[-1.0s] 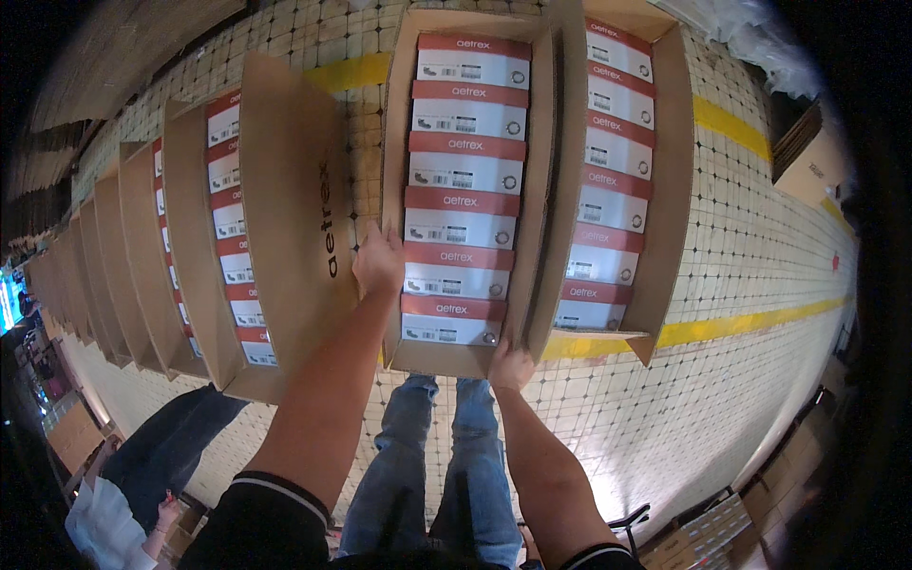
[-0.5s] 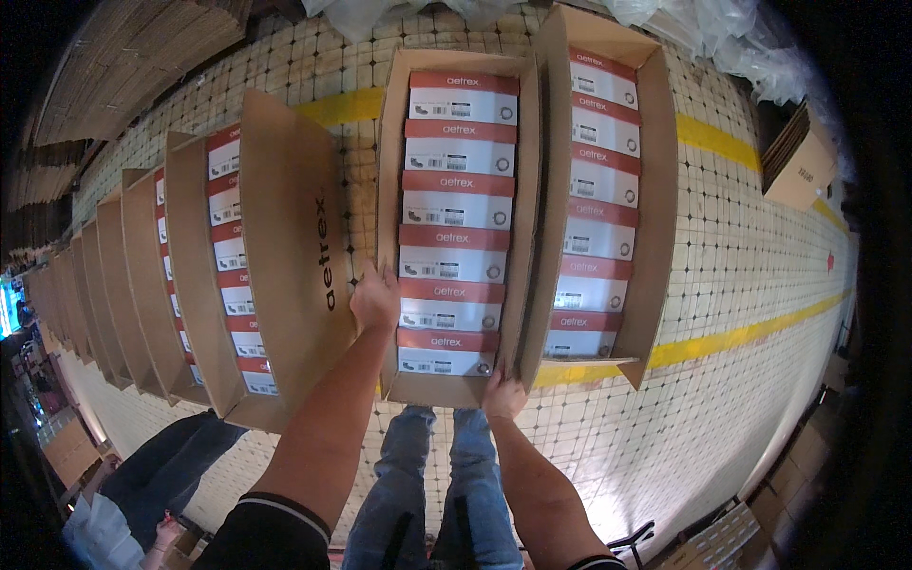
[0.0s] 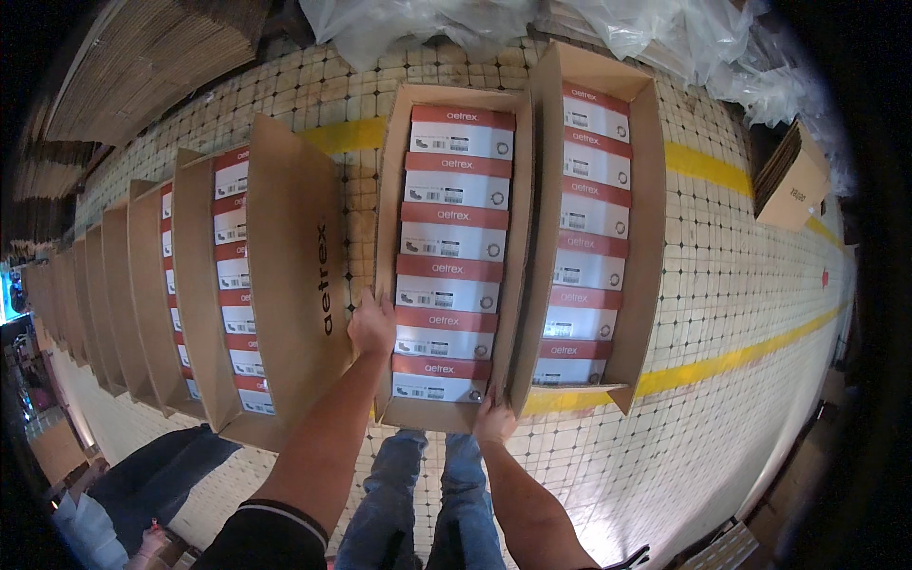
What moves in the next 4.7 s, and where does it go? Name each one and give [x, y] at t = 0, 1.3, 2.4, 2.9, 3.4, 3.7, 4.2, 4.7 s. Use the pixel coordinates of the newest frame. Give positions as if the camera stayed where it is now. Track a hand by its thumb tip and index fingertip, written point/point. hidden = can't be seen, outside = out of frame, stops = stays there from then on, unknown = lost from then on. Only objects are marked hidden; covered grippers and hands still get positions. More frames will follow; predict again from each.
open cardboard carton of Aetrex shoeboxes: [450, 256] [357, 283] stops
open cardboard carton of Aetrex shoeboxes: [590, 235] [590, 235] [640, 197] [646, 191] [651, 195] [652, 234] [621, 291] [619, 315]
left hand: [385, 296]/[372, 297] [347, 446]/[346, 448] [698, 46]/[645, 53] [685, 27]/[644, 37] [698, 39]/[650, 48] [658, 243]/[623, 238] [581, 434]/[572, 415] [575, 438]/[559, 426]
right hand: [486, 395]/[497, 395] [442, 435]/[453, 419] [786, 117]/[779, 124] [781, 102]/[773, 107] [782, 108]/[775, 114] [763, 244]/[756, 238] [638, 411]/[650, 392] [643, 424]/[651, 409]

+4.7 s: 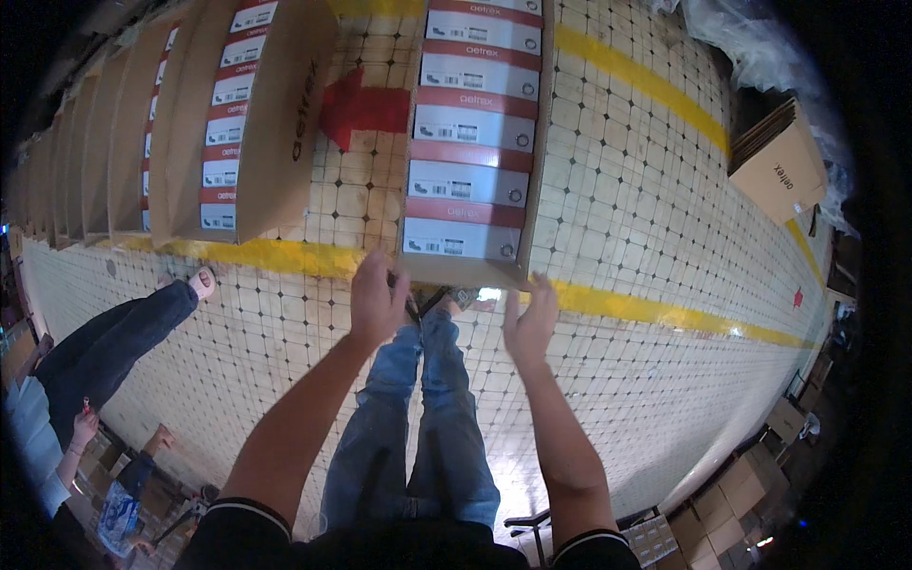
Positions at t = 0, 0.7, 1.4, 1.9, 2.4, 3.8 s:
open cardboard carton of Aetrex shoeboxes: [475, 131] [477, 117] [479, 100] [479, 98] [480, 95] [483, 83]
left hand: [406, 273]/[394, 257] [400, 148]/[385, 150] [402, 149]/[388, 153] [407, 149]/[396, 159] [405, 151]/[393, 156] [402, 159]/[390, 166]
right hand: [510, 289]/[526, 275] [552, 190]/[557, 193] [543, 194]/[548, 194] [537, 196]/[547, 192] [539, 197]/[548, 196] [537, 208]/[544, 201]

